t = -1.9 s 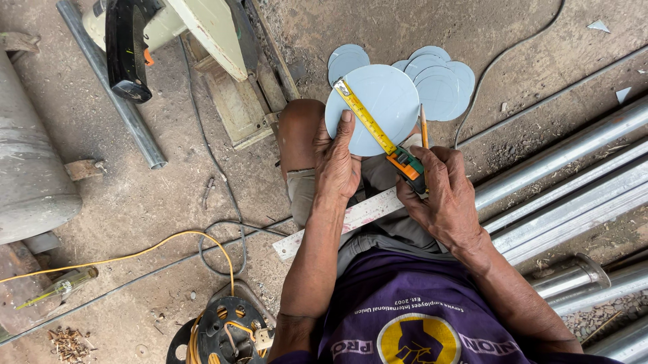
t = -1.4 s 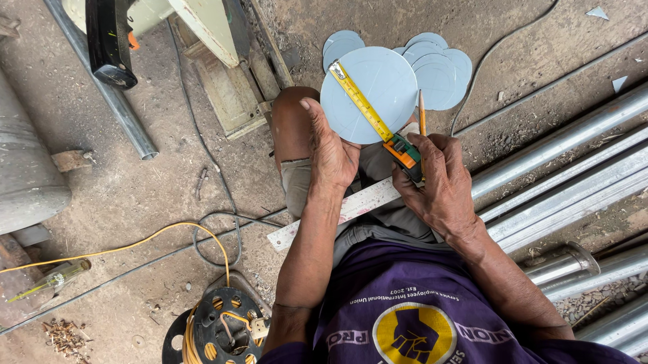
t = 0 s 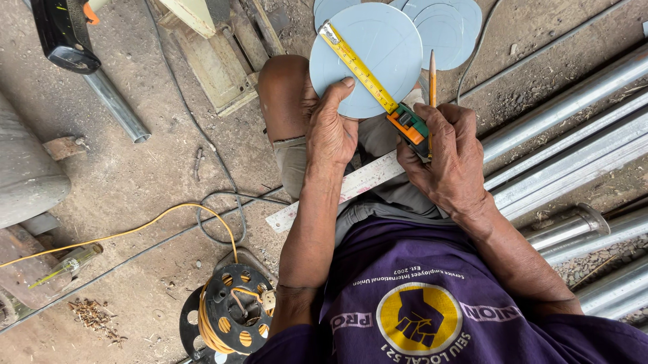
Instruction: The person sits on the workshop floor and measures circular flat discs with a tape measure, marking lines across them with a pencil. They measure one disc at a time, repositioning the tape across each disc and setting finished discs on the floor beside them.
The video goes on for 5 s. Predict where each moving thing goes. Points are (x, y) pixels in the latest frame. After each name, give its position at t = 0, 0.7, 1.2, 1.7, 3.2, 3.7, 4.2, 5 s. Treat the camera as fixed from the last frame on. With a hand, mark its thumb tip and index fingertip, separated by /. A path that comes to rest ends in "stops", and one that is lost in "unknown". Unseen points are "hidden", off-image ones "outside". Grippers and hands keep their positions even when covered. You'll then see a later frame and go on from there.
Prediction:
light blue flat disc: (366, 60) (362, 60) (361, 63) (357, 65) (368, 72) (364, 76) (327, 65) (344, 69)
orange and green tape measure: (409, 127) (405, 129) (402, 132) (401, 132) (401, 148) (393, 151) (377, 131) (387, 135)
orange pencil: (432, 93) (427, 95) (430, 110) (424, 98) (425, 91) (425, 80) (408, 83) (411, 94)
left hand: (348, 85)/(332, 62) (364, 78)/(344, 63) (363, 79)/(344, 60) (358, 78)/(339, 62) (375, 104)/(359, 81) (370, 104)/(357, 85) (340, 87)/(312, 66) (353, 92)/(331, 73)
right hand: (404, 143)/(423, 103) (393, 146)/(420, 105) (385, 165)/(419, 116) (390, 148)/(413, 112) (380, 114)/(401, 69) (386, 112)/(412, 72) (364, 147)/(396, 101) (379, 151)/(402, 109)

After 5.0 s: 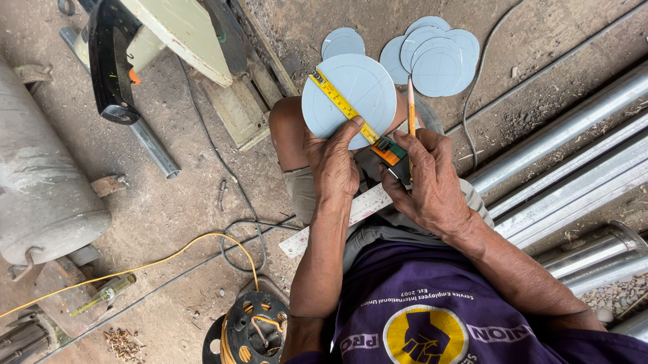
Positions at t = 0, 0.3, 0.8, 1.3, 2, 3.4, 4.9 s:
light blue flat disc: (349, 101) (351, 102) (350, 101) (353, 102) (355, 102) (365, 101) (363, 97)
orange and green tape measure: (392, 158) (392, 158) (392, 157) (395, 156) (392, 154) (402, 162) (411, 159)
orange pencil: (411, 119) (414, 125) (413, 125) (414, 154) (404, 154) (376, 103) (425, 118)
left hand: (359, 121)/(338, 106) (361, 123)/(339, 109) (361, 122)/(340, 106) (364, 125)/(346, 111) (366, 124)/(345, 115) (379, 122)/(370, 110) (368, 121)/(354, 109)
right hand: (386, 174)/(403, 133) (385, 175)/(403, 135) (382, 177)/(406, 132) (407, 170)/(406, 148) (403, 166)/(393, 144) (377, 121)/(370, 96) (396, 170)/(422, 135)

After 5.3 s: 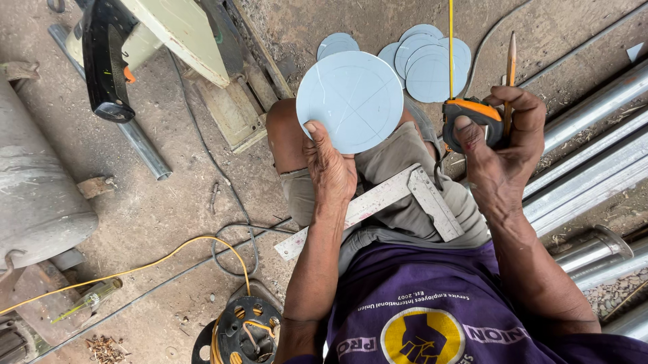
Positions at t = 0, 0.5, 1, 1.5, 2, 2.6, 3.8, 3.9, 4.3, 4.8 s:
light blue flat disc: (349, 102) (358, 94) (402, 138) (406, 146) (489, 109) (437, 73) stops
light blue flat disc: (338, 49) (338, 49) (338, 49) (338, 49) (338, 49) hidden (357, 90) (357, 90) (351, 85) outside
orange and green tape measure: (471, 124) (469, 113) (464, 110) (390, 127) (317, 92) (366, 34) (454, 84) (456, 84) (440, 73) (453, 80)
orange pencil: (510, 81) (501, 79) (487, 65) (440, 92) (560, 80) (451, 21) (510, 19) (514, 18) (493, 10) (509, 20)
left hand: (309, 127)/(325, 105) (304, 116)/(329, 94) (351, 117)/(374, 108) (347, 122)/(378, 114) (297, 99)/(293, 86) (367, 47)/outside (345, 99)/(342, 43) (345, 95)/(341, 35) (347, 63)/(344, 63) (313, 5)/outside
right hand: (458, 123)/(494, 103) (472, 100)/(487, 93) (491, 98)/(482, 85) (453, 113)/(440, 116) (540, 83)/(533, 95) (443, 40)/(443, 14) (447, 81)/(488, 74) (449, 81)/(491, 74) (437, 69)/(468, 60) (439, 88)/(471, 66)

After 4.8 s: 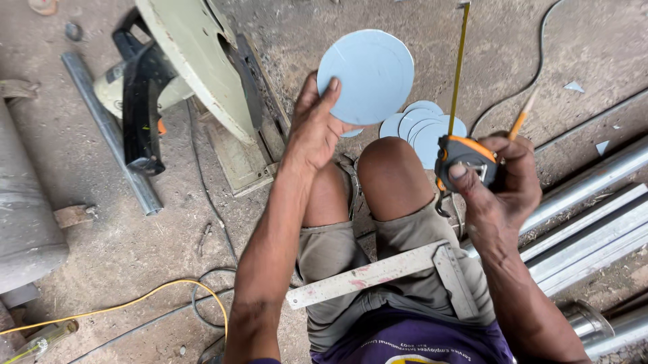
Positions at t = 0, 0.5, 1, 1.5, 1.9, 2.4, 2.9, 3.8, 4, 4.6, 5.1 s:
light blue flat disc: (366, 77) (366, 143) (365, 162) (360, 165) (360, 168) (364, 166) (371, 164) (368, 164) (367, 165) (369, 163) (373, 163)
orange and green tape measure: (466, 165) (429, 214) (408, 212) (407, 216) (416, 227) (412, 219) (419, 219) stops
orange pencil: (518, 123) (453, 203) (421, 209) (413, 212) (450, 200) (436, 199) (441, 194) stops
left hand: (341, 81)/(343, 69) (343, 164)/(347, 152) (329, 177)/(345, 159) (361, 189)/(341, 165) (360, 186)/(341, 168) (359, 186)/(346, 174) (366, 189)/(357, 176) (372, 199)/(361, 191) (370, 195)/(362, 184) (376, 197)/(366, 188) (381, 197)/(371, 184)
right hand: (454, 171)/(482, 154) (424, 236)/(435, 210) (409, 238)/(410, 211) (410, 239)/(407, 217) (400, 248)/(428, 207) (403, 230)/(421, 204) (411, 227)/(427, 203) stops

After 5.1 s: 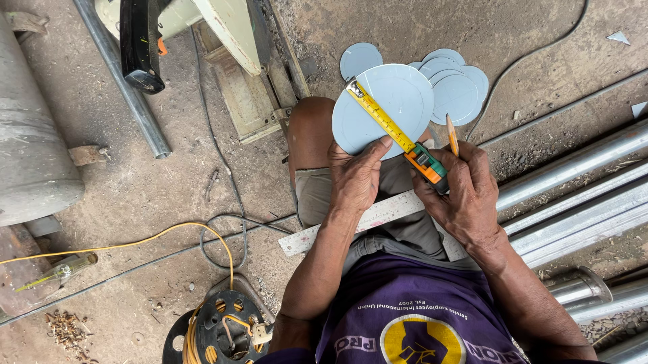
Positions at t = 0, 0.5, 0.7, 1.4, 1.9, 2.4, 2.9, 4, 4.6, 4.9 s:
light blue flat disc: (383, 111) (371, 106) (370, 109) (371, 111) stops
orange and green tape measure: (427, 167) (420, 162) (417, 161) (419, 162) (416, 164) (414, 167) (411, 167) (410, 174) stops
orange pencil: (453, 141) (437, 127) (433, 123) (434, 126) (431, 128) (429, 132) (426, 130) (429, 140) (435, 145) (434, 148)
left hand: (387, 143)/(378, 129) (368, 143)/(358, 134) (365, 151)/(355, 128) (375, 143)/(362, 128) (375, 144)/(360, 130) (372, 141)/(367, 130) (375, 138)/(361, 119) stops
right hand: (416, 178)/(437, 150) (411, 178)/(429, 145) (411, 175)/(426, 145) (411, 180)/(425, 145) (410, 180)/(424, 147) (408, 183)/(421, 151) (406, 183)/(420, 151) (402, 191)/(420, 155) (399, 192)/(424, 156) (389, 199)/(422, 157)

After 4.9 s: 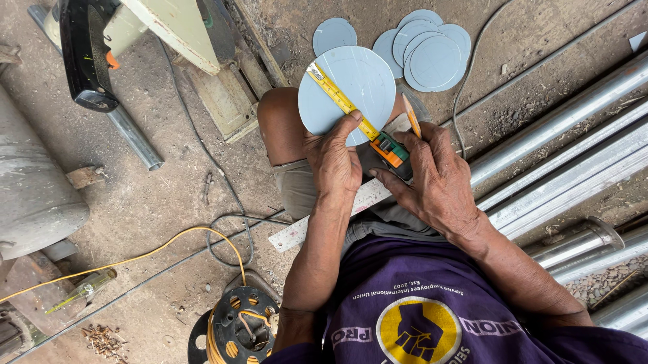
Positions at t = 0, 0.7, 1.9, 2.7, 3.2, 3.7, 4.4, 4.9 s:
light blue flat disc: (346, 95) (333, 98) (339, 100) (344, 101) (348, 96) (361, 99) (369, 103) (365, 102)
orange and green tape measure: (392, 154) (378, 156) (384, 159) (389, 157) (395, 163) (398, 172) (408, 176) (400, 172)
orange pencil: (413, 120) (404, 129) (413, 133) (430, 125) (444, 126) (402, 140) (383, 106) (396, 129)
left hand: (357, 117)/(336, 102) (342, 118)/(323, 103) (349, 121)/(330, 108) (354, 121)/(337, 108) (357, 120)/(340, 106) (369, 123)/(355, 109) (379, 128)/(368, 112) (375, 125)/(365, 113)
right hand: (377, 179)/(402, 132) (367, 186)/(389, 134) (379, 183)/(394, 142) (398, 163)/(407, 132) (411, 161)/(416, 113) (402, 152)/(402, 138) (385, 125)/(389, 117) (391, 147)/(393, 129)

